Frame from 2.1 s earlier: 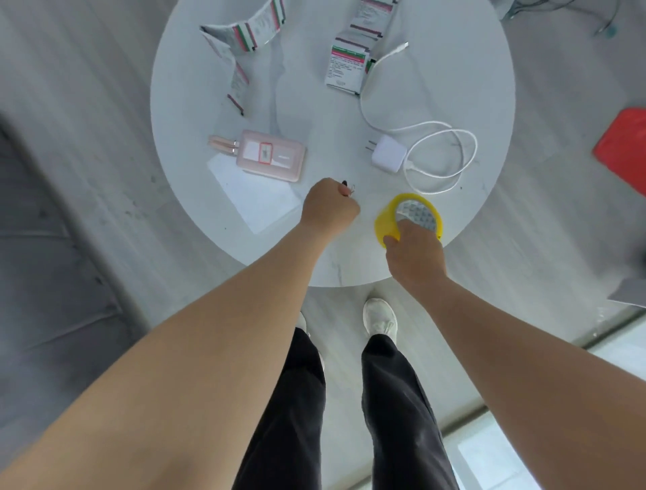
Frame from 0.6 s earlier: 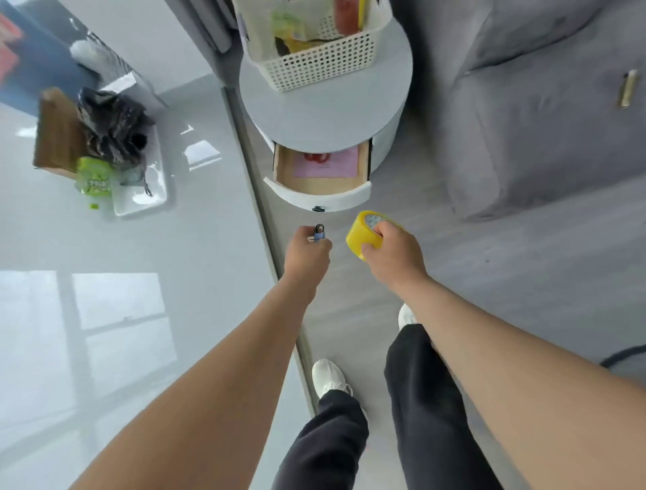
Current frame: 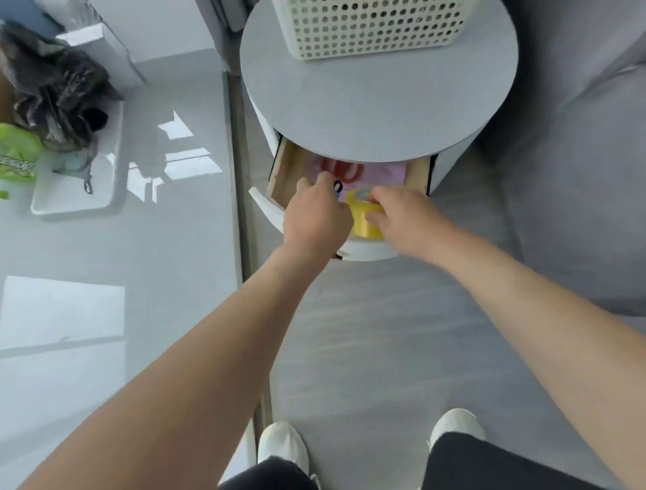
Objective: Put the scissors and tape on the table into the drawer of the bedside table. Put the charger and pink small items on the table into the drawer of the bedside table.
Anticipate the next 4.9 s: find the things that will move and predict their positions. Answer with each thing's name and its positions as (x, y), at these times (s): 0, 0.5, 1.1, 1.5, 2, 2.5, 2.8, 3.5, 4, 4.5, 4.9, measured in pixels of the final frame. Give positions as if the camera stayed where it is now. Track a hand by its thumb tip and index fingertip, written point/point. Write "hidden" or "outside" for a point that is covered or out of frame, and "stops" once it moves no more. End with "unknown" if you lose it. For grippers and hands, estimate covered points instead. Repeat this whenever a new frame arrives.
yellow tape roll: (363, 213) (373, 191) (385, 163) (394, 159) stops
small black-handled scissors: (337, 188) (344, 188) (346, 185) (322, 188) (291, 174) (294, 172) (295, 171) stops
left hand: (329, 205)/(331, 193) (333, 196)/(334, 191) (335, 201)/(340, 197) (321, 201)/(317, 191) (263, 159)/(262, 172) (265, 171)/(270, 164) (277, 171)/(277, 174) (334, 218)/(320, 219) outside/(600, 352) unknown
right hand: (369, 210)/(370, 202) (393, 201)/(394, 201) (389, 191)/(390, 199) (323, 201)/(316, 198) (302, 178)/(303, 185) (296, 193)/(289, 191) (318, 187)/(313, 199) (385, 223)/(390, 239) outside unknown

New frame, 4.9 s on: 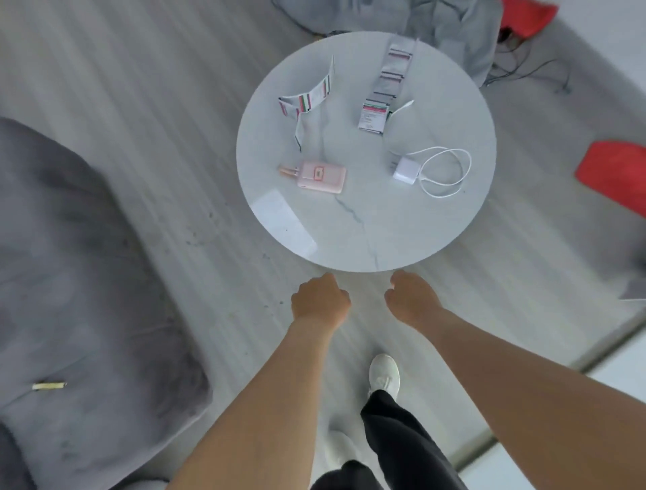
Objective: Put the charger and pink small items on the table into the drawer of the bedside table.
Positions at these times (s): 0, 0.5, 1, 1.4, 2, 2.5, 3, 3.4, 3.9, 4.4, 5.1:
white charger with cable: (407, 170) (407, 170) (407, 170) (410, 183) (388, 117) (357, 138) (332, 155) (302, 191) (237, 372) outside outside
pink power bank with strap: (321, 177) (321, 177) (321, 177) (321, 177) (321, 177) (323, 175) (316, 185) (287, 232) (251, 425) outside outside
left hand: (333, 291)/(331, 294) (351, 183)/(349, 180) (373, 146)/(380, 119) (381, 174)/(392, 151) (374, 114)/(385, 113) (320, 162)/(315, 169) (319, 169)/(313, 181) (285, 215)/(276, 226) (230, 434)/(231, 451) outside outside
right hand: (396, 289)/(396, 282) (396, 207)/(401, 193) (399, 179)/(424, 136) (414, 194)/(419, 174) (368, 115)/(372, 118) (346, 145)/(361, 139) (321, 162)/(332, 158) (292, 201)/(303, 195) (238, 396)/(239, 367) outside outside

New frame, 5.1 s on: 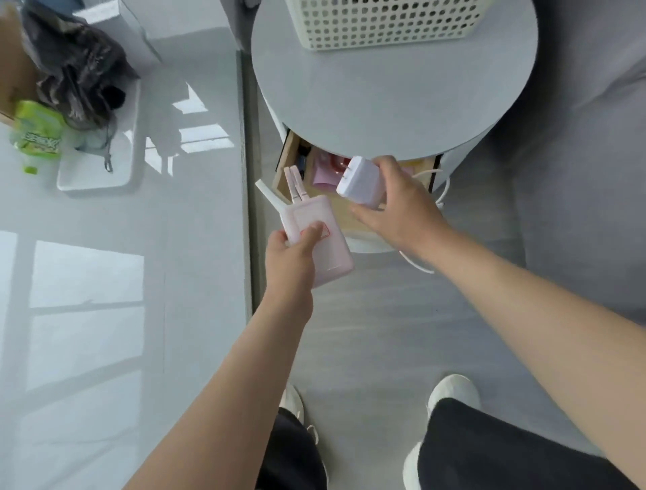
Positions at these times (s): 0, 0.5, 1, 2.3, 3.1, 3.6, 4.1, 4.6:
white charger with cable: (361, 182) (337, 101) (346, 181) (350, 203) (354, 208) (353, 215) stops
pink power bank with strap: (318, 239) (301, 172) (288, 172) (278, 160) (304, 170) (318, 189) (313, 185) (321, 190)
left hand: (327, 226)/(311, 229) (303, 162)/(278, 154) (285, 166)/(255, 157) (274, 155)/(245, 152) (299, 166)/(276, 159) (255, 153)/(253, 143) (285, 178)/(296, 175) (280, 182)/(293, 176)
right hand: (350, 203)/(370, 174) (323, 137)/(337, 92) (329, 204)/(348, 190) (331, 213)/(334, 197) (356, 179)/(360, 181) (318, 207)/(335, 193) (307, 199)/(333, 169) (319, 174)/(331, 168)

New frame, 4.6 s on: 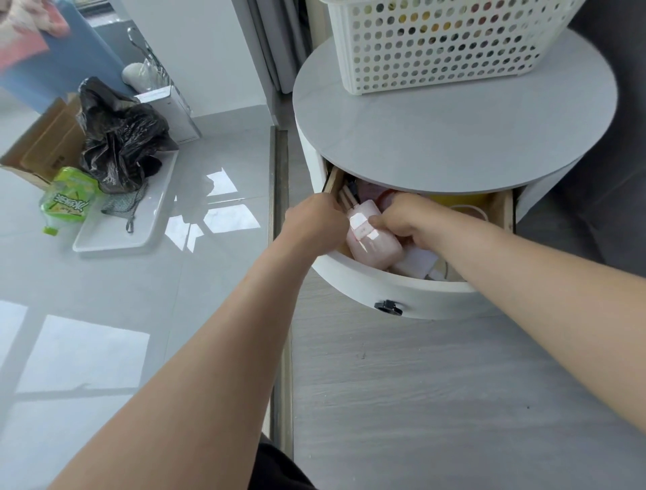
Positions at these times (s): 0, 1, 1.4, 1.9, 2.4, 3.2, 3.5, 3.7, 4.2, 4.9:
white charger with cable: (416, 262) (423, 265) (496, 265) (496, 265) (496, 265) (496, 265) (496, 265) (496, 265) hidden hidden
pink power bank with strap: (371, 236) (373, 195) (373, 195) (373, 195) (373, 195) (373, 195) (373, 195) (373, 195) hidden hidden
wooden drawer with curved white front: (392, 293) (392, 293) (397, 292) (401, 277) (405, 271) (426, 260) (430, 255) (432, 255) (435, 225) (456, 211)
left hand: (324, 222)/(338, 218) (332, 220)/(332, 208) (345, 211)/(310, 196) (366, 210)/(320, 184) (374, 207)/(330, 182) (394, 219)/(353, 201) (402, 222)/(363, 198) (402, 219)/(362, 196) (404, 195)/(385, 196) (441, 183)/(381, 175)
right hand: (367, 220)/(379, 215) (396, 235)/(426, 254) (452, 301)/(444, 179) (452, 287)/(445, 173) (451, 268)/(445, 179) (491, 255)/(557, 269) (488, 247)/(555, 268) (488, 244)/(556, 266) (465, 226)/(485, 155) (468, 202)/(490, 168)

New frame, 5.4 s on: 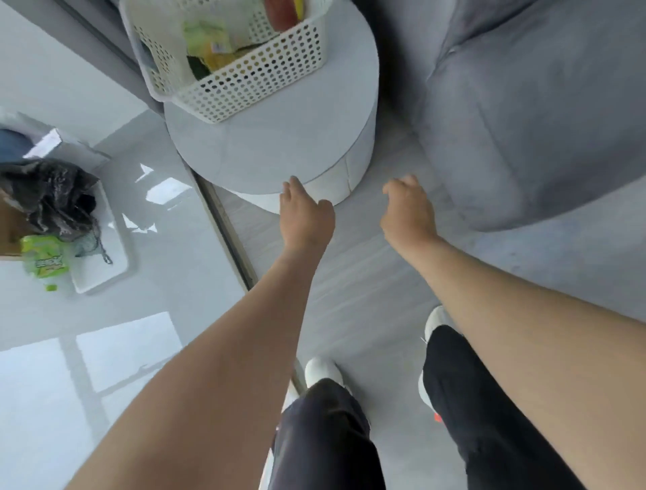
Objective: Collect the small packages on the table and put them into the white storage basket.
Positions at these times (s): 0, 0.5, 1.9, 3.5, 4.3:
left hand: (318, 204)/(300, 187) outside outside outside outside
right hand: (403, 211)/(392, 195) outside outside outside outside

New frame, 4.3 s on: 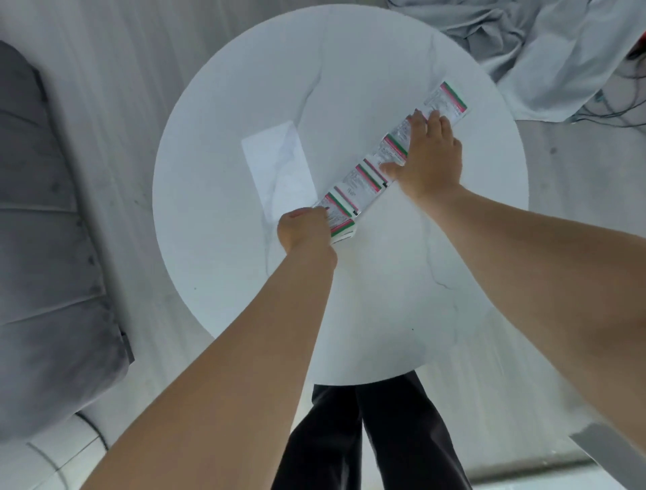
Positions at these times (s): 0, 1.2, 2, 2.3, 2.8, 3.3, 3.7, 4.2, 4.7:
strip of white sachets: (341, 231) (324, 294) outside outside outside outside outside outside outside
strip of white sachets: (390, 160) (323, 248) outside outside outside outside outside outside outside
left hand: (325, 215)/(317, 214) (328, 288)/(310, 257) outside outside outside outside outside outside outside
right hand: (389, 164)/(421, 118) (328, 265)/(319, 248) outside outside outside outside outside outside outside

